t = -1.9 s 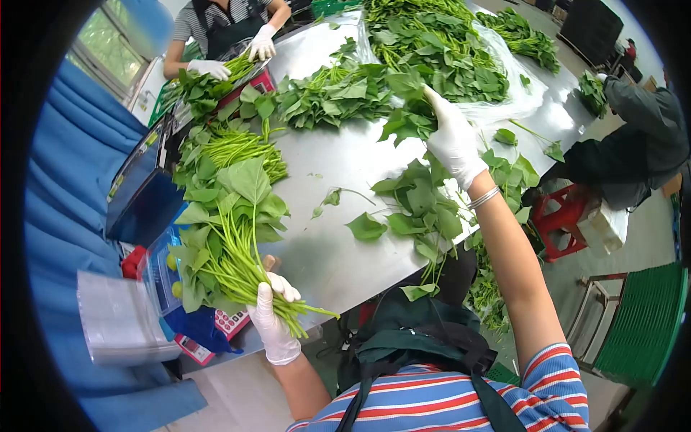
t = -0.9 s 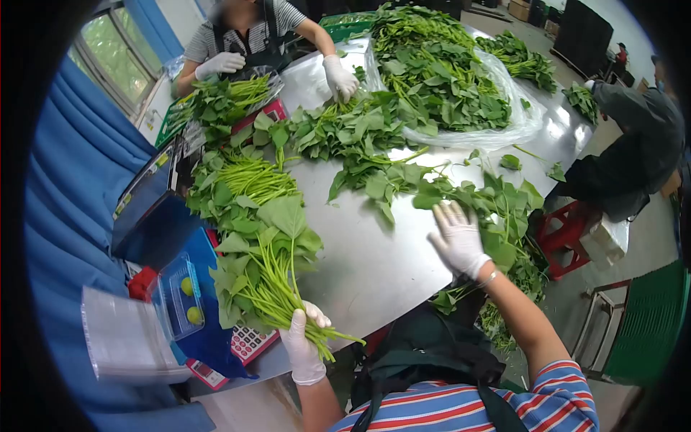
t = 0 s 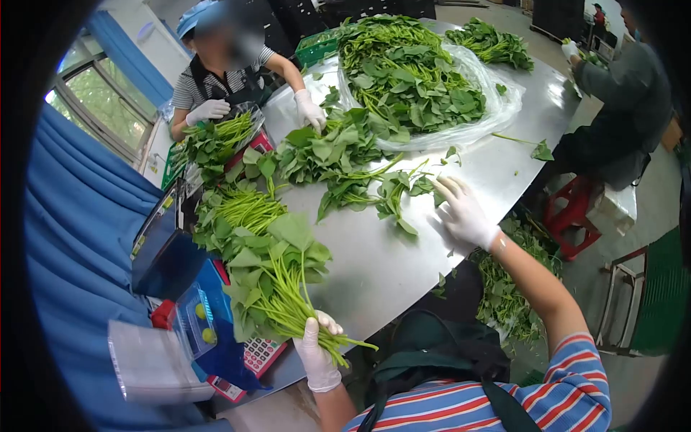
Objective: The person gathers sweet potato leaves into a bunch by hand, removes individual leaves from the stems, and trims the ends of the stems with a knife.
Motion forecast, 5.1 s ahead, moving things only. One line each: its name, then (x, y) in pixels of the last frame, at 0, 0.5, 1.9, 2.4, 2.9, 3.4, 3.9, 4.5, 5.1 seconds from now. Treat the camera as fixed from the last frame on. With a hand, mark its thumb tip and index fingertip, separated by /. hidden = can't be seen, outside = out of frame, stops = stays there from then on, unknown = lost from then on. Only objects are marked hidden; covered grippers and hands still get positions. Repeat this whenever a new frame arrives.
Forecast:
bunch of sweet potato leaves: (281, 289) (267, 307) (274, 298) (296, 285) (318, 273) (318, 275) (337, 283) (331, 278) (320, 282)
handful of leafy sprigs: (367, 190) (349, 191) (344, 215) stops
sweet potato sprig: hidden hidden (354, 256) (339, 269) (359, 259) (366, 261) hidden hidden hidden
single leaf with stalk: hidden hidden hidden hidden (376, 250) (435, 232) (429, 244) (428, 219) (400, 256)
left hand: (308, 320)/(317, 320) (294, 334)/(303, 331) (304, 310)/(297, 299) (337, 296)/(323, 286) (365, 285)/(347, 273) (362, 285)/(354, 280) (376, 299)/(362, 286) (378, 296)/(369, 291) (362, 291)/(354, 289)
right hand: (446, 212)/(438, 184) (370, 196)/(376, 183) (382, 267)/(390, 265) (385, 300)/(394, 297) (380, 298)/(381, 281) (405, 277)/(402, 269) (392, 282)/(391, 276) (405, 278)/(403, 275) (413, 300)/(410, 296)

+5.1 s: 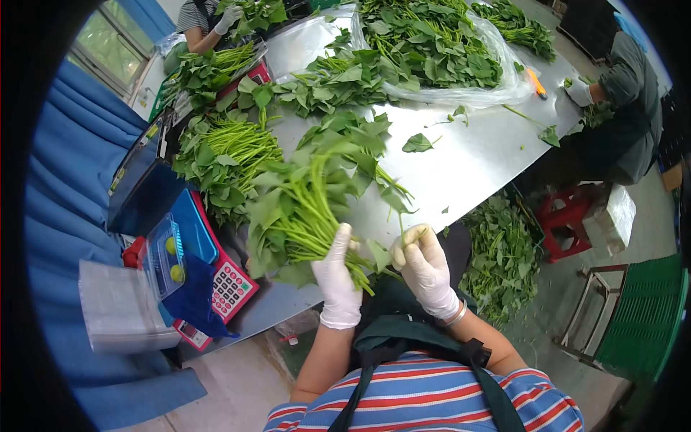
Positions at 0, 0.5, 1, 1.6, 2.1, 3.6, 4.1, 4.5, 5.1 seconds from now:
bunch of sweet potato leaves: (304, 216) (310, 218) (334, 214) (257, 224) (267, 226) (303, 221) (286, 226) (253, 232) (250, 227)
sweet potato sprig: hidden hidden hidden (372, 162) (410, 129) (287, 233) hidden hidden hidden
single leaf with stalk: (396, 200) (471, 192) stops
left hand: (351, 231)/(342, 229) (377, 241)/(364, 231) (373, 242)/(370, 229) (280, 246)/(286, 233) (298, 248)/(292, 234) (355, 245)/(345, 231) (337, 236)/(328, 228) (296, 236)/(290, 229) (294, 239)/(280, 230)
right hand: (409, 248)/(405, 243) (418, 225)/(422, 204) (388, 241)/(391, 232) (403, 190)/(408, 182) (417, 192)/(411, 188) (365, 244)/(364, 242) (357, 252)/(360, 248) (417, 186)/(406, 179) (376, 155)/(379, 135)

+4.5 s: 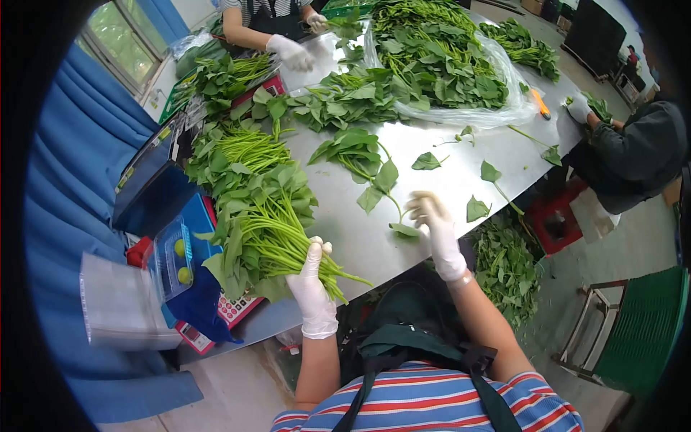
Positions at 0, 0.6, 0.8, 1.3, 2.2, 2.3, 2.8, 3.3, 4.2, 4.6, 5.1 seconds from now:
bunch of sweet potato leaves: (270, 238) (267, 233) (262, 230) (269, 223) (282, 227) (286, 223) (270, 236) (268, 235) (302, 215) (337, 221) (319, 230)
sweet potato sprig: hidden hidden hidden (359, 148) (327, 209) (328, 197) (280, 208) (296, 204) hidden hidden hidden
left hand: (313, 244)/(306, 238) (309, 247)/(296, 238) (311, 244)/(296, 233) (322, 235)/(310, 229) (333, 238)/(317, 220) (336, 237)/(321, 220) (300, 232)/(296, 223) (316, 238)/(303, 229) (347, 252)/(351, 245) (390, 261)/(379, 244) (370, 247)/(360, 226)
right hand: (427, 202)/(417, 195) (388, 171)/(392, 152) (360, 171)/(364, 163) (370, 188)/(363, 180) (352, 253)/(348, 230) (348, 249)/(342, 232) (417, 205)/(394, 209) (363, 245)/(355, 236) (375, 269)/(374, 273) (368, 262)/(374, 231) (369, 288)/(370, 235)

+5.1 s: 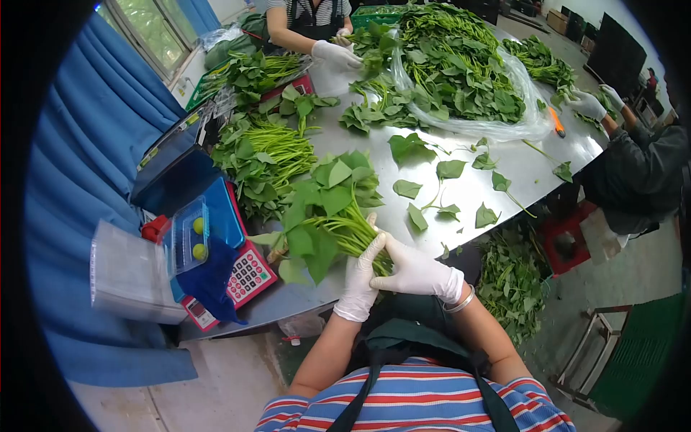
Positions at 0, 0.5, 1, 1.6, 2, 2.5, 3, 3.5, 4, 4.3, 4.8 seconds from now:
bunch of sweet potato leaves: (335, 218) (350, 222) (281, 222) (232, 306) (282, 286) (440, 261) (464, 260) (496, 279) (444, 284) (405, 279) (214, 218)
curved knife with wooden handle: (271, 258) (271, 258) (320, 245) (391, 225) (439, 211) (525, 279) (530, 281) (540, 276) (504, 240) (514, 243) (349, 253)
left hand: (381, 238)/(373, 220) (381, 266)/(382, 256) (344, 242)/(358, 213) (229, 247)/(228, 252) (310, 226)/(298, 223) (493, 228)/(478, 219) (510, 237)/(496, 229) (538, 254)/(533, 247) (494, 228)/(475, 235) (443, 200)/(425, 214) (177, 155)/(177, 164)
right hand: (376, 276)/(382, 226) (383, 264)/(393, 243) (347, 274)/(348, 249) (288, 266)/(278, 251) (442, 249)/(445, 242) (519, 296)/(519, 294) (522, 292)/(526, 291) (529, 289)/(525, 294) (506, 269)/(512, 256) (502, 253)/(507, 247) (367, 265)/(369, 255)

